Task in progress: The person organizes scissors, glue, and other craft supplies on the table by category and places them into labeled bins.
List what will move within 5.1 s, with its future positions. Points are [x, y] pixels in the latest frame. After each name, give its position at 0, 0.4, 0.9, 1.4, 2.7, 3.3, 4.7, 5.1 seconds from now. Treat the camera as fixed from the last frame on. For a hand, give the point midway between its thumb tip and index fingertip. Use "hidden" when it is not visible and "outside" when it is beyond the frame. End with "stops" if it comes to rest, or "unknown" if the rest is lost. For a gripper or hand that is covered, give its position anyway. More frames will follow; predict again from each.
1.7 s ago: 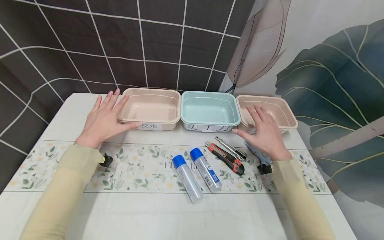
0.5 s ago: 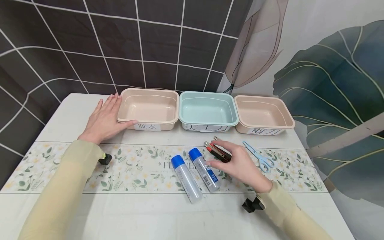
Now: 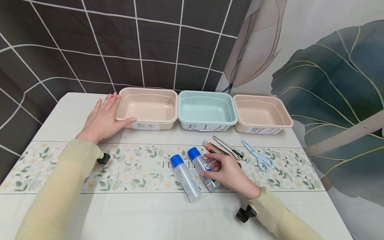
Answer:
blue-capped glue bottle with barcode label: [203, 169] [203, 170] [203, 168] [204, 142] [147, 96] [149, 106] [152, 104] [152, 104]
right hand: [205, 166] [202, 169] [204, 167] [207, 141] [152, 98] [152, 105] [167, 104] [176, 118]

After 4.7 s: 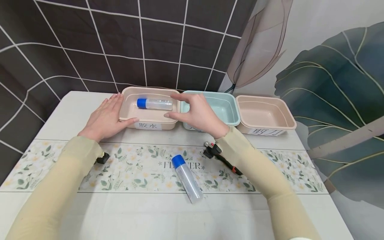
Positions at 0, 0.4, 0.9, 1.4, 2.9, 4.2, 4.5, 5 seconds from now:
clear blue-capped glue bottle: [187, 179] [187, 179] [187, 179] [187, 179] [188, 178] [188, 134] [184, 117] [170, 99]
right hand: [170, 105] [178, 118] [188, 140] [188, 161] [188, 175] [192, 133] [188, 117] [175, 98]

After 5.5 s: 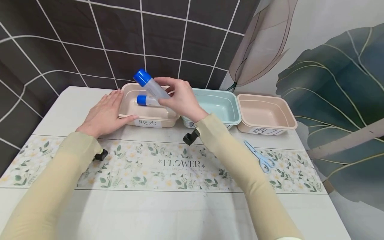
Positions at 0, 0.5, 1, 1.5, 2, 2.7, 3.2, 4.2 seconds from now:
clear blue-capped glue bottle: [153, 87] [150, 96] [152, 109] stops
right hand: [158, 89] [154, 97] [155, 102] [155, 90] [164, 99] [184, 116] [201, 126] [227, 146]

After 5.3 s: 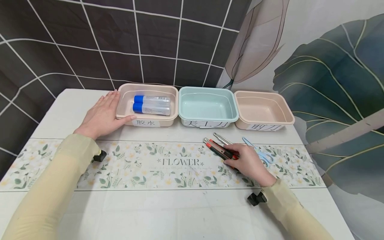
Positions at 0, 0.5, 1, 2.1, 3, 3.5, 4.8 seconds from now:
red and black utility knife: [223, 152] [221, 151] [221, 149] [223, 129] [220, 105] [215, 92] [203, 107]
right hand: [226, 155] [226, 155] [227, 151] [230, 132] [227, 107] [221, 94] [209, 106]

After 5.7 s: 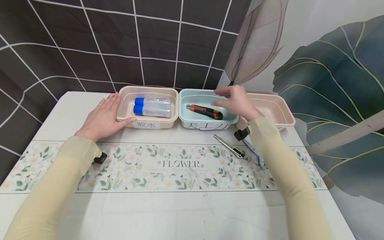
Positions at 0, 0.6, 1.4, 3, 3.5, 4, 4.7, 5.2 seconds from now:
slim silver utility knife: [229, 147] [229, 147] [229, 147] [228, 146] [228, 146] [228, 146] [228, 144] [229, 136]
right hand: [216, 98] [227, 110] [234, 132] [235, 149] [235, 149] [235, 149] [234, 147] [235, 140]

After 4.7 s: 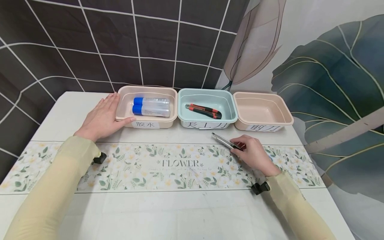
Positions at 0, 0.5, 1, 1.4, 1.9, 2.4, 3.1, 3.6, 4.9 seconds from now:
slim silver utility knife: [227, 143] [228, 135] [223, 123] [216, 120] [214, 107] [209, 100] [204, 105] stops
right hand: [234, 146] [234, 139] [231, 128] [224, 123] [221, 110] [216, 103] [211, 106] [214, 105] [226, 102]

